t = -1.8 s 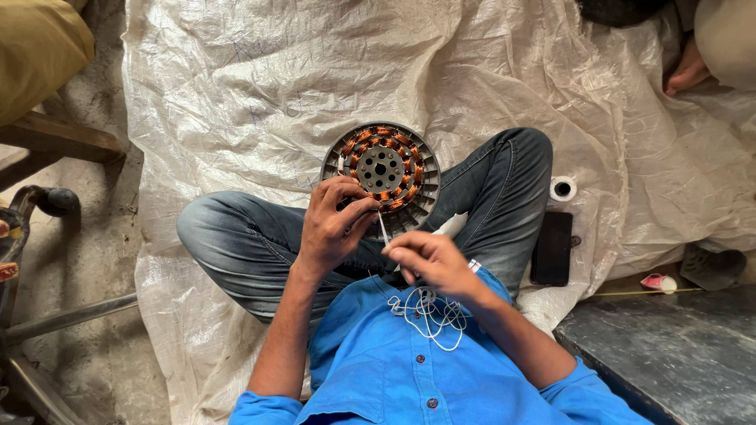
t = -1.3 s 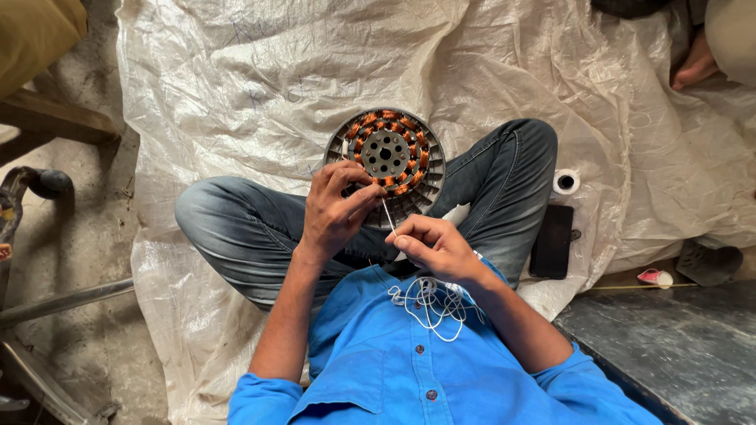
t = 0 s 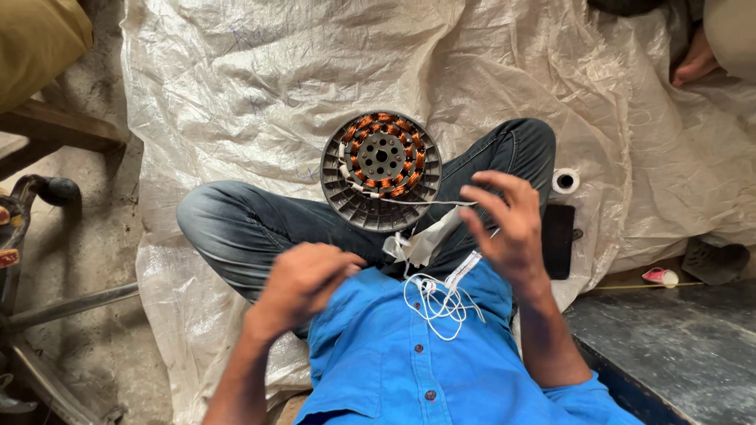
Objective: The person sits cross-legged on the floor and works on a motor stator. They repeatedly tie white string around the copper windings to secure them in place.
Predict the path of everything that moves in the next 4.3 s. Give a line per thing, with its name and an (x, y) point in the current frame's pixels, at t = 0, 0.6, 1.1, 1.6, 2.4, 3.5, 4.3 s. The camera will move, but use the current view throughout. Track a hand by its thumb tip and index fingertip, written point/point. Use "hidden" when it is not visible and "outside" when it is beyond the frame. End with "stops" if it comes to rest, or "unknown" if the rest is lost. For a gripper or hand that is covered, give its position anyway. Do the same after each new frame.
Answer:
left hand: (355, 273)/(356, 264) (372, 257)/(371, 251) (390, 252)/(387, 248) (384, 236)/(377, 232) (357, 212)/(355, 208) (382, 206)/(381, 197) (406, 277)/(409, 271)
right hand: (459, 211)/(463, 195) (430, 248)/(429, 240) (397, 257)/(392, 237) (426, 223)/(425, 213) (412, 192)/(416, 190) (385, 173)/(388, 166) (409, 262)/(406, 250)

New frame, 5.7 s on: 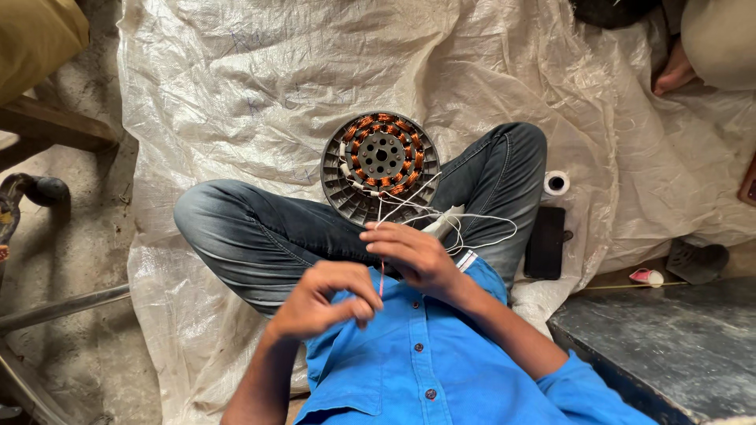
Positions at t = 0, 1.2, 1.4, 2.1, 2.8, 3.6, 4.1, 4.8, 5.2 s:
white string: (431, 218) (431, 227) (418, 228) (385, 230) (410, 254) (396, 256) (397, 261) stops
left hand: (369, 311)/(372, 309) (296, 314)/(308, 314) (273, 307)/(296, 314) (361, 285)/(389, 293) (337, 251)/(363, 259) (394, 259)/(407, 271) (388, 320)/(395, 315) (401, 360)/(398, 354) (356, 205)/(357, 188)
right hand: (382, 262)/(367, 248) (527, 233)/(513, 230) (590, 220)/(580, 213) (400, 325)/(381, 276) (688, 169)/(701, 172) (422, 370)/(420, 356) (408, 314)/(403, 314) (390, 230)/(379, 226) (396, 222)/(383, 220)

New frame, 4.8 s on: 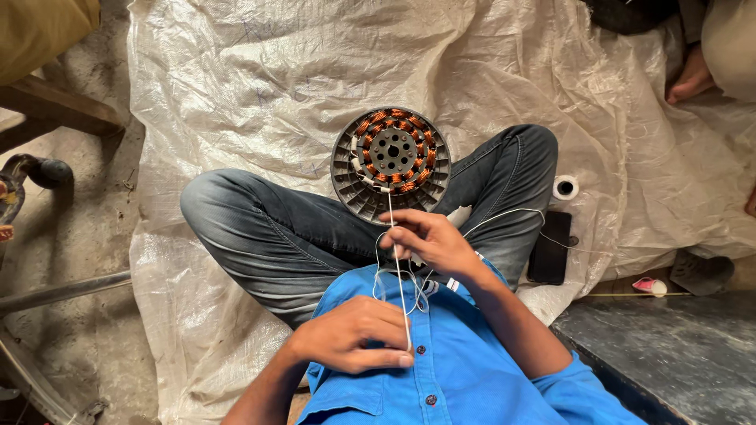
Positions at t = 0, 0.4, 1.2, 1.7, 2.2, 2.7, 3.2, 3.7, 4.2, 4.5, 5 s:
white string: (399, 272) (403, 268) (407, 264) (405, 269) (417, 258) (397, 283) (363, 210) (336, 217) (295, 206) (297, 209) (282, 212)
left hand: (408, 364)/(404, 357) (367, 205)/(369, 187) (389, 198)/(387, 184) (389, 199)/(387, 183) (394, 267)/(392, 247) (386, 290)/(383, 240) (185, 207)/(200, 196) (410, 299)/(400, 282) (301, 208)/(291, 199) (383, 254)/(389, 233) (389, 243)/(378, 211)
right hand: (398, 231)/(386, 226) (405, 223)/(391, 220) (405, 208)/(400, 199) (400, 171)/(398, 167) (558, 270)/(546, 273) (398, 293)/(394, 284) (525, 199)/(522, 193) (417, 268)/(409, 259) (429, 234)/(427, 226) (408, 259)/(406, 250) (418, 236)/(414, 229)

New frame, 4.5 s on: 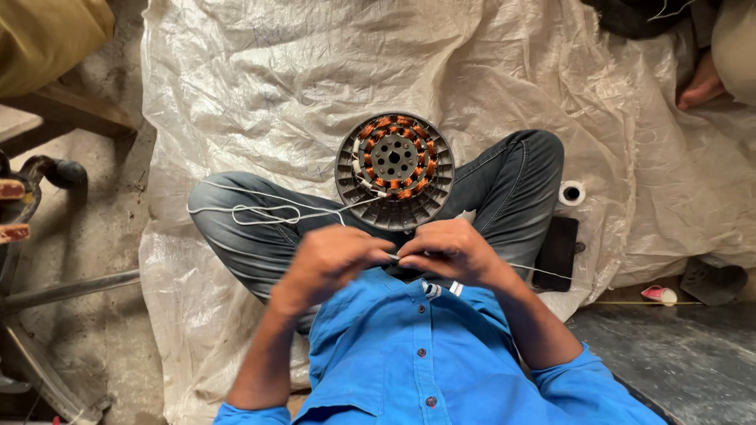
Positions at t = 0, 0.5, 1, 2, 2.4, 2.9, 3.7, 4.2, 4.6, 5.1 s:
white string: (295, 214) (281, 217) (302, 217) (262, 219) (256, 219) (254, 218) (263, 210) (272, 204) stops
left hand: (380, 259)/(386, 238) (386, 248)/(375, 217) (228, 207)/(232, 202) (373, 231)/(375, 219) (371, 236)/(376, 226) (390, 248)/(393, 239) (399, 245)/(404, 233) (400, 248)/(405, 229) (390, 230)/(394, 222) (385, 220)/(384, 214)
right hand: (406, 264)/(403, 255) (416, 241)/(412, 234) (458, 240)/(454, 229) (420, 298)/(407, 279) (479, 293)/(479, 262) (448, 303)/(433, 264) (494, 291)/(493, 227) (408, 249)/(402, 235) (414, 232)/(418, 221) (419, 207)/(420, 200)

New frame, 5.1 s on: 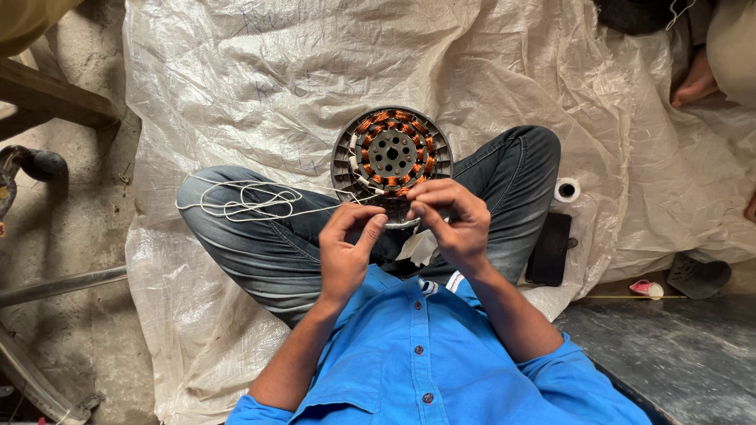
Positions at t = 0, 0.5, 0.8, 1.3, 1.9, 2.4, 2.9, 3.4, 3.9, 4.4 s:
white string: (266, 204) (263, 201) (264, 201) (265, 202) (269, 205) (288, 210) (297, 210) (314, 208) (365, 206) (363, 209)
left hand: (382, 220)/(381, 214) (380, 211)/(375, 201) (383, 212)/(376, 201) (386, 207)/(378, 196) (384, 234)/(380, 217) (369, 249)/(383, 232) (401, 298)/(414, 294) (381, 233)/(394, 240) (390, 233)/(398, 228) (392, 226)/(397, 223)
right hand: (417, 208)/(419, 201) (411, 179)/(411, 176) (402, 177)/(403, 174) (389, 182)/(392, 173) (401, 195)/(404, 173) (400, 292)/(395, 272) (418, 242)/(405, 226) (476, 239)/(466, 233) (620, 193)/(654, 183) (419, 218)/(427, 212)

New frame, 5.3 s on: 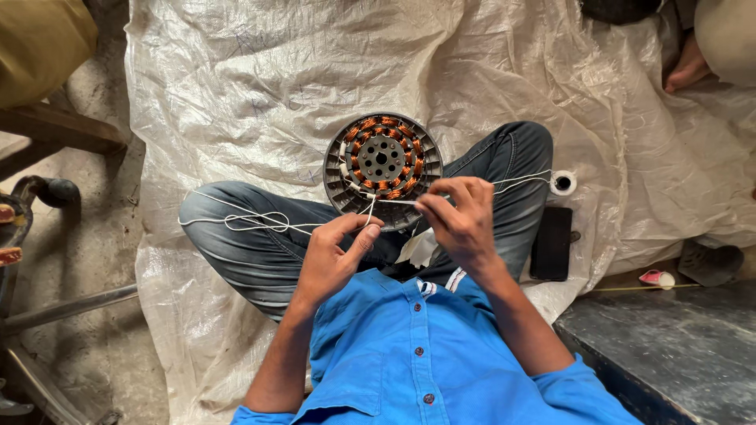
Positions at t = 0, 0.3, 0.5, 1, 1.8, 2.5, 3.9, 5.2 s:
white string: (372, 207) (401, 204) (403, 203) (383, 211) (381, 210) (379, 203) (385, 183) (384, 212)
left hand: (377, 230)/(379, 223) (368, 222)/(364, 221) (368, 227)/(367, 226) (382, 236)/(384, 228) (385, 243)/(388, 236) (374, 213)/(386, 214) (368, 204)/(380, 186) (375, 208)/(373, 189)
right hand: (415, 208)/(422, 201) (628, 261)/(625, 249) (666, 161)/(700, 165) (409, 239)/(417, 229) (383, 229)/(393, 221) (379, 223)/(377, 208) (389, 181)/(399, 173) (385, 226)/(387, 219)

